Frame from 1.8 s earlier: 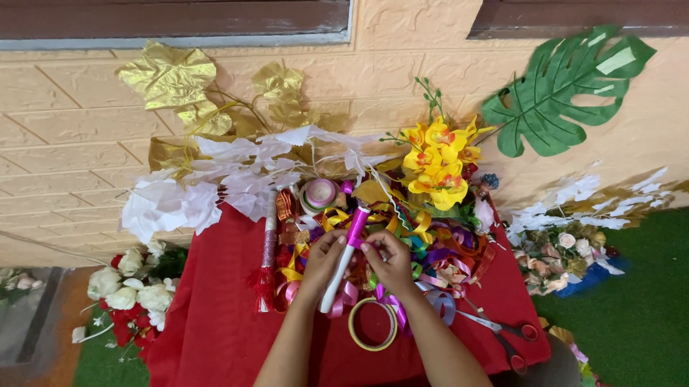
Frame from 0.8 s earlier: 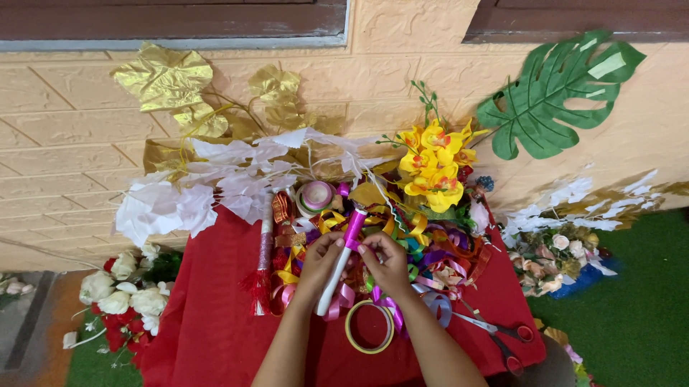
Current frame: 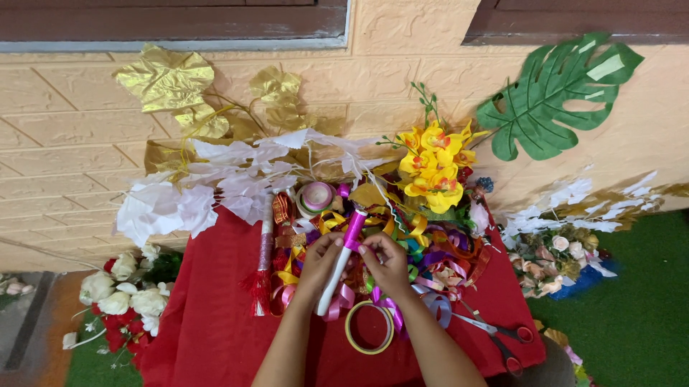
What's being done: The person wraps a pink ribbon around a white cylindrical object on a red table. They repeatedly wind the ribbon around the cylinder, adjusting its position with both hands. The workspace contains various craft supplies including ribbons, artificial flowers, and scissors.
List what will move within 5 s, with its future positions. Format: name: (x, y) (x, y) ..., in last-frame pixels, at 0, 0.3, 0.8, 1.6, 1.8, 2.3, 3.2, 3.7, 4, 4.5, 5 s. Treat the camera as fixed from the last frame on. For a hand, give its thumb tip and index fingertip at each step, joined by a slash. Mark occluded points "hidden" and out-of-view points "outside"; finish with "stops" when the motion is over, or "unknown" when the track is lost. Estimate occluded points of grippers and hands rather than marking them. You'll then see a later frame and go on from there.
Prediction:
left hand: (341, 239)/(348, 236) (338, 241)/(349, 237) (341, 245)/(351, 233) (357, 257)/(358, 240) (355, 254)/(357, 238) (355, 249)/(362, 244) (354, 247)/(363, 245) (355, 248)/(364, 248) (356, 245)/(364, 246) (350, 243)/(359, 255) (362, 257)/(355, 235)

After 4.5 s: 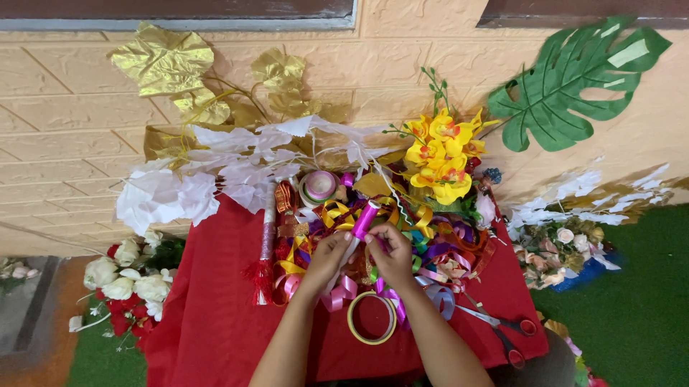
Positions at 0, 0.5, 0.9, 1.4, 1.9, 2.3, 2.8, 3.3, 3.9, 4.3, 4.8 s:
white cylindrical tube: (350, 247) (346, 244) (348, 244) (349, 242) (348, 241) (345, 237) (336, 234) stops
left hand: (353, 234)/(362, 246) (365, 248)/(358, 225) (359, 244)/(354, 234) (356, 240)/(357, 232) (355, 237)/(361, 232) (347, 232)/(357, 232) (334, 224)/(346, 229) (333, 223)/(347, 243) (339, 223)/(348, 240) stops
right hand: (366, 237)/(367, 236) (364, 235)/(365, 230) (365, 234)/(366, 232) (366, 233)/(368, 232) (365, 233)/(366, 231) (360, 238)/(361, 235) (359, 238)/(362, 241) (360, 240)/(358, 245) (360, 239)/(360, 248) stops

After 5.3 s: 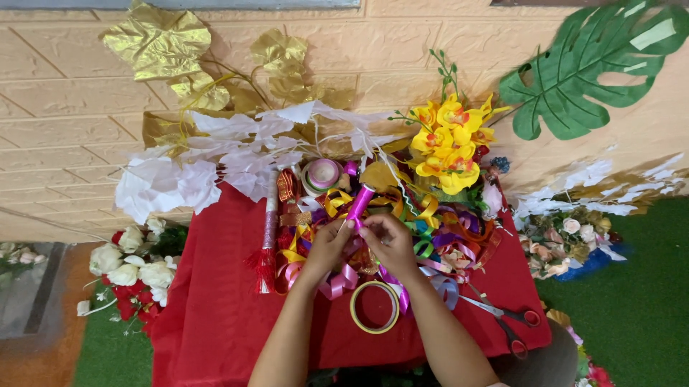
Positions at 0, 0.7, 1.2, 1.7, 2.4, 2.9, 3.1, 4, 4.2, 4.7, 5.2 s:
left hand: (354, 221)/(359, 237) (348, 216)/(359, 237) (350, 228)/(350, 242) (357, 232)/(360, 229) (354, 231)/(359, 226) (354, 230)/(361, 229) (354, 229)/(361, 234) (344, 218)/(356, 231) (341, 214)/(355, 233) (353, 224)/(357, 232) (361, 234)/(366, 237)

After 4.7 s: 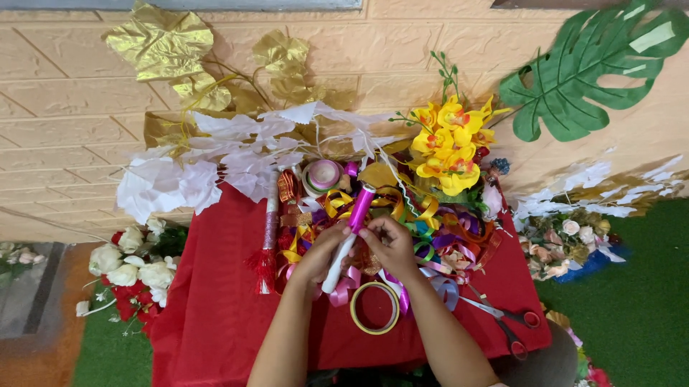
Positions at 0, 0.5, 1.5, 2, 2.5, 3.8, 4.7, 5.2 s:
left hand: (353, 225)/(357, 232) (361, 235)/(367, 238) (345, 214)/(357, 236) (339, 212)/(354, 236) (361, 239)/(358, 233) (346, 219)/(351, 241) (352, 225)/(356, 241) (347, 218)/(359, 239)

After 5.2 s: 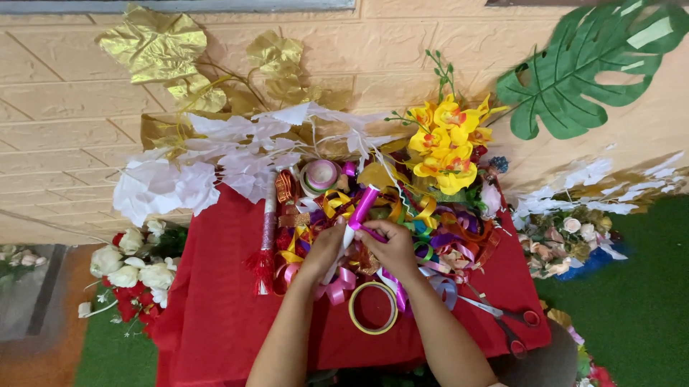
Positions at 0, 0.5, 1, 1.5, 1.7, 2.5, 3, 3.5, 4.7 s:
left hand: (344, 218)/(357, 239) (344, 219)/(357, 245) (344, 217)/(358, 244) (345, 216)/(357, 242) (347, 216)/(360, 244) (343, 215)/(360, 240) (344, 216)/(357, 241) (348, 221)/(354, 241) (356, 237)/(357, 229)

